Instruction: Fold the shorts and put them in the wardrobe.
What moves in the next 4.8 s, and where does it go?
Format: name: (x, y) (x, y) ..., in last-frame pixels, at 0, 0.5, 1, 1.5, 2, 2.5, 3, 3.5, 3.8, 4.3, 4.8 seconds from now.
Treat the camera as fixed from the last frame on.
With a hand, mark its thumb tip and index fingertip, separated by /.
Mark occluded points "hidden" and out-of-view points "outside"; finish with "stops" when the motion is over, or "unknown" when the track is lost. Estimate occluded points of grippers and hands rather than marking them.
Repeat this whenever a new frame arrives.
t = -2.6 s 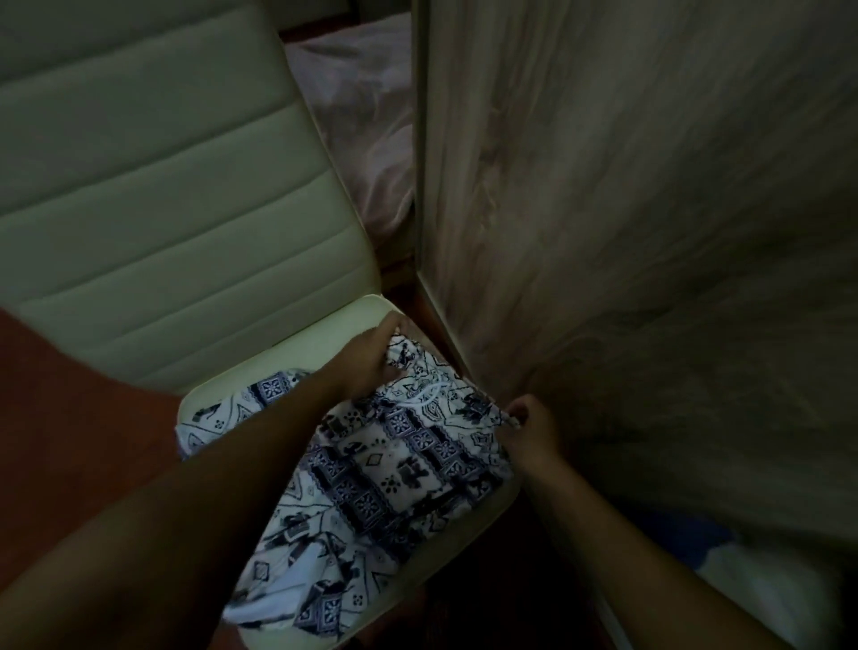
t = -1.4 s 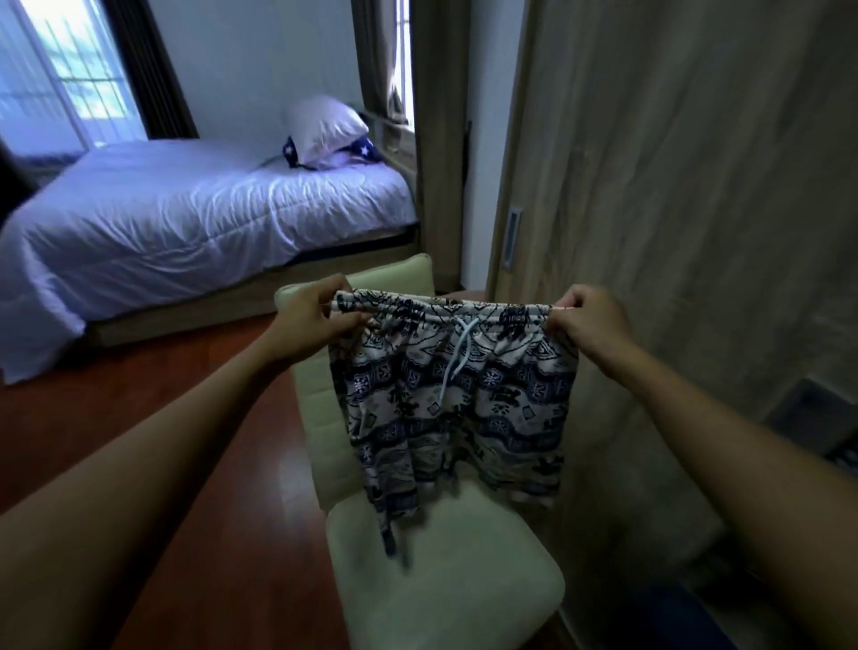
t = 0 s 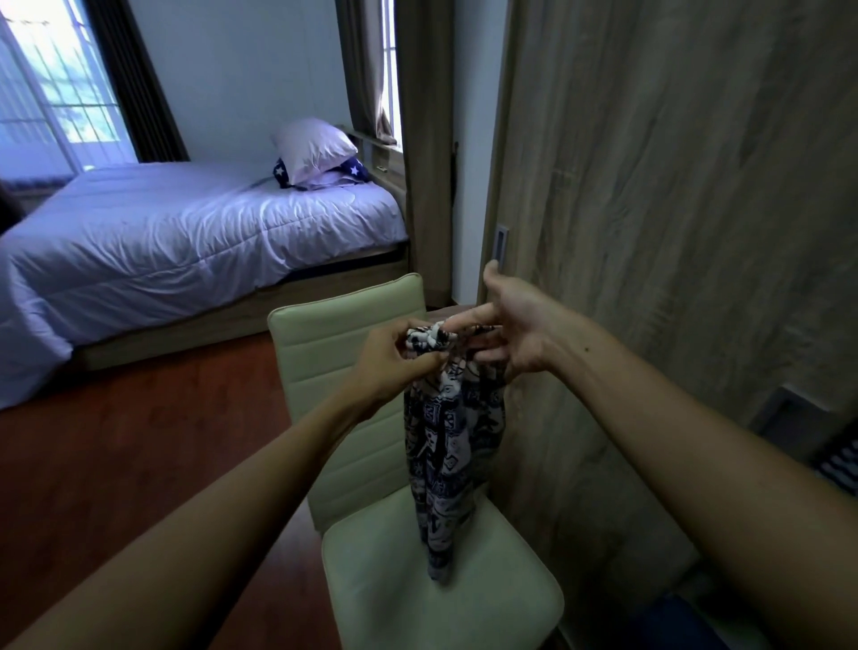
patterned elephant-print shorts: (452, 436) (432, 467) (464, 459) (438, 462) (435, 457) (435, 407) (439, 601) (444, 600) (443, 599) (441, 592) (432, 573)
left hand: (446, 360)/(442, 336) (421, 349)/(436, 321) (446, 358)/(420, 348) (427, 384)/(413, 360) (401, 385)/(399, 368) (408, 420)/(406, 391) outside (418, 633)/(396, 595) outside outside/(421, 649) (387, 572)/(383, 555)
right hand: (486, 263)/(443, 335) (468, 382)/(462, 335) (465, 367)/(458, 321) (468, 386)/(476, 369) (452, 375)/(460, 359) (469, 419)/(470, 388) outside (482, 612)/(497, 585) outside/(475, 644) outside/(480, 645) (474, 541)/(476, 529)

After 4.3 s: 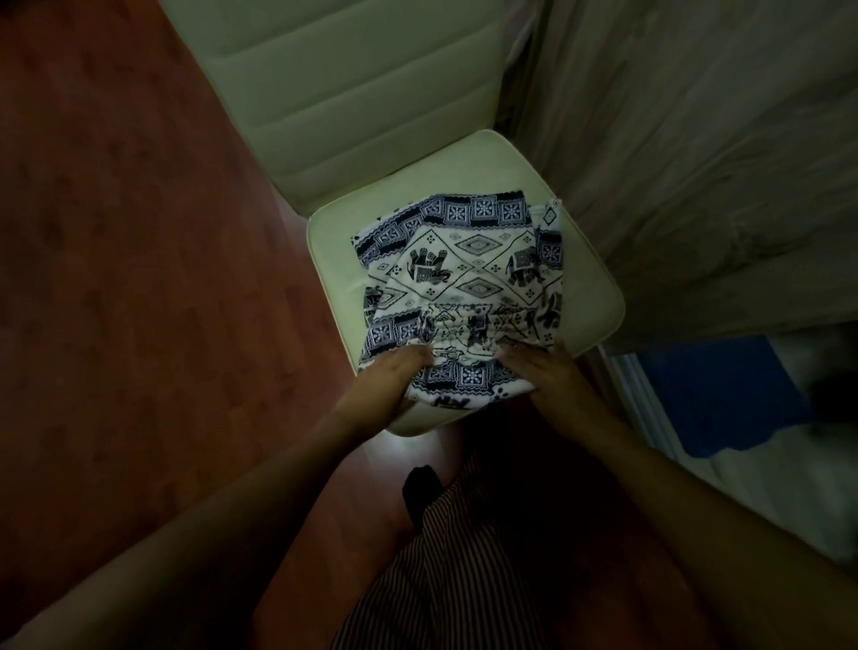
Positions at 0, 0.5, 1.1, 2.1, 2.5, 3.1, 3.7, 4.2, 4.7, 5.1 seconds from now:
patterned elephant-print shorts: (463, 302) (451, 281) (454, 263) (451, 261) (449, 262) (450, 265) (526, 357) (751, 481) (779, 437) (736, 386)
left hand: (418, 394)/(432, 356) (386, 277)/(381, 254) (377, 224)/(361, 237) (372, 244)/(357, 283) (366, 268)/(377, 313) (401, 229)/(373, 291) (448, 316)/(459, 335) (690, 414)/(698, 421) (751, 368)/(752, 378) (728, 331)/(723, 332)
right hand: (532, 383)/(506, 356) (519, 244)/(525, 226) (515, 194)/(540, 191) (541, 222)/(546, 242) (546, 232)/(549, 253) (481, 222)/(505, 248) (588, 360)/(573, 355) outside/(790, 496) outside/(808, 458) (796, 419)/(761, 408)

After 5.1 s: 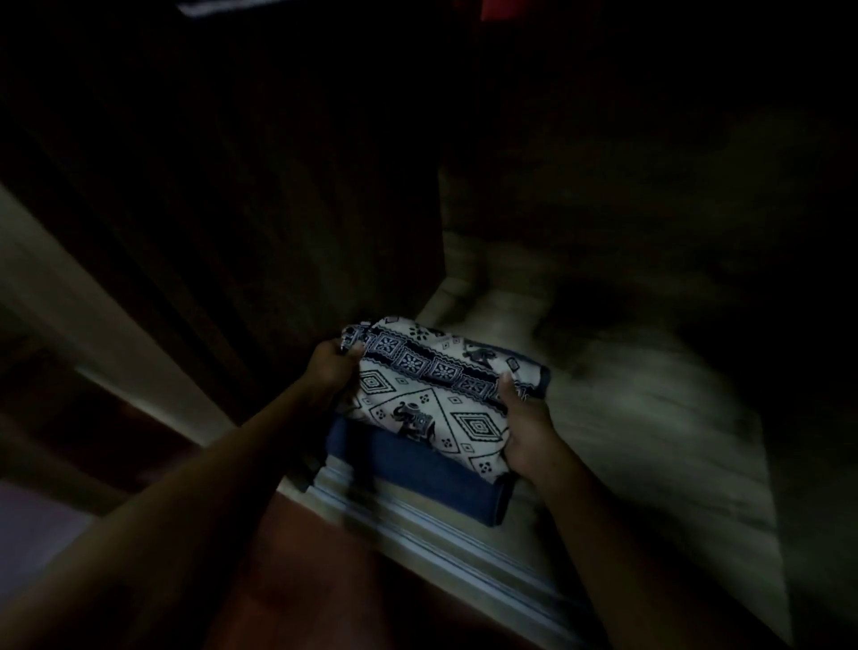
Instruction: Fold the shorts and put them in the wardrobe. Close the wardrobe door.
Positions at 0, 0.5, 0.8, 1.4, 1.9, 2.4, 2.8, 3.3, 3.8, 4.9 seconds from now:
patterned elephant-print shorts: (436, 389) (438, 400) (437, 397) (434, 396) (383, 364) (383, 364) (383, 364) (383, 364) (383, 364) hidden
wooden sliding wardrobe door: (87, 315) (87, 315) (87, 315) (87, 315) (87, 315) (87, 315) outside outside outside outside
left hand: (359, 343)/(365, 350) (392, 349)/(392, 314) (410, 378)/(401, 348) (401, 379)/(396, 345) (209, 272)/(255, 288) unknown
right hand: (497, 364)/(485, 388) (474, 367)/(512, 335) (449, 396)/(490, 364) (461, 398)/(491, 372) (363, 336)/(366, 361) unknown

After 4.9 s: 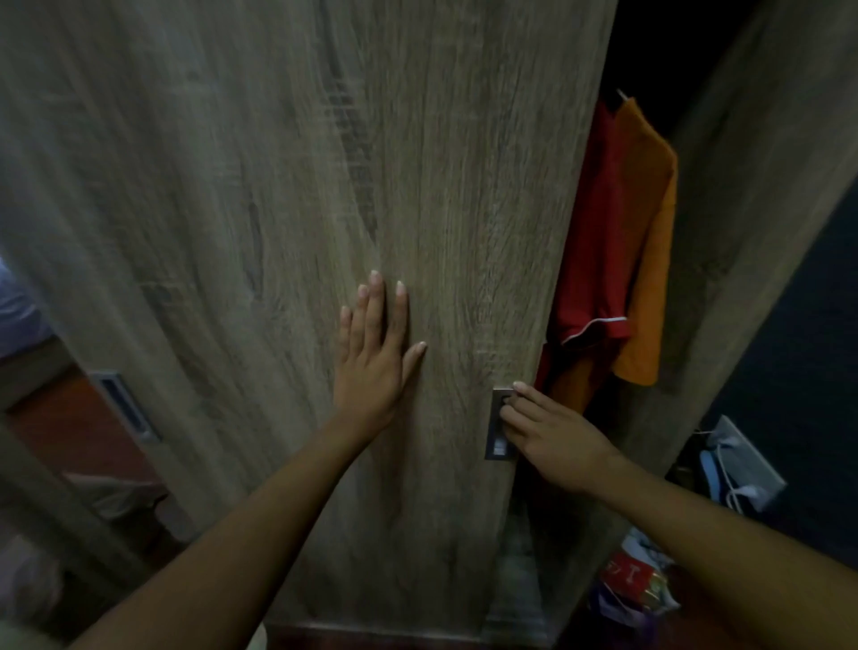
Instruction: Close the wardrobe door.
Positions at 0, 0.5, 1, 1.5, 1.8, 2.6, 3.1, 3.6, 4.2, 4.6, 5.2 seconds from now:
wooden sliding wardrobe door: (315, 288) (371, 289) (410, 294) (417, 294) (416, 296) (389, 299) (389, 300) (389, 298) (388, 297) (400, 295) (406, 298)
left hand: (424, 340)/(397, 288) (515, 345)/(487, 289) (576, 349)/(556, 292) (586, 348)/(566, 291) (580, 349)/(565, 293) (550, 348)/(531, 292) (548, 347)/(530, 291) (549, 347)/(532, 291) (549, 347)/(532, 291) (564, 349)/(549, 293) (570, 355)/(562, 297)
right hand: (530, 448)/(519, 428) (606, 451)/(593, 433) (658, 446)/(650, 435) (650, 437)/(648, 435) (658, 442)/(649, 436) (663, 370)/(680, 353) (690, 322)/(637, 331) (640, 420)/(646, 386) (631, 452)/(627, 444) (645, 451)/(637, 440) (653, 454)/(647, 441)

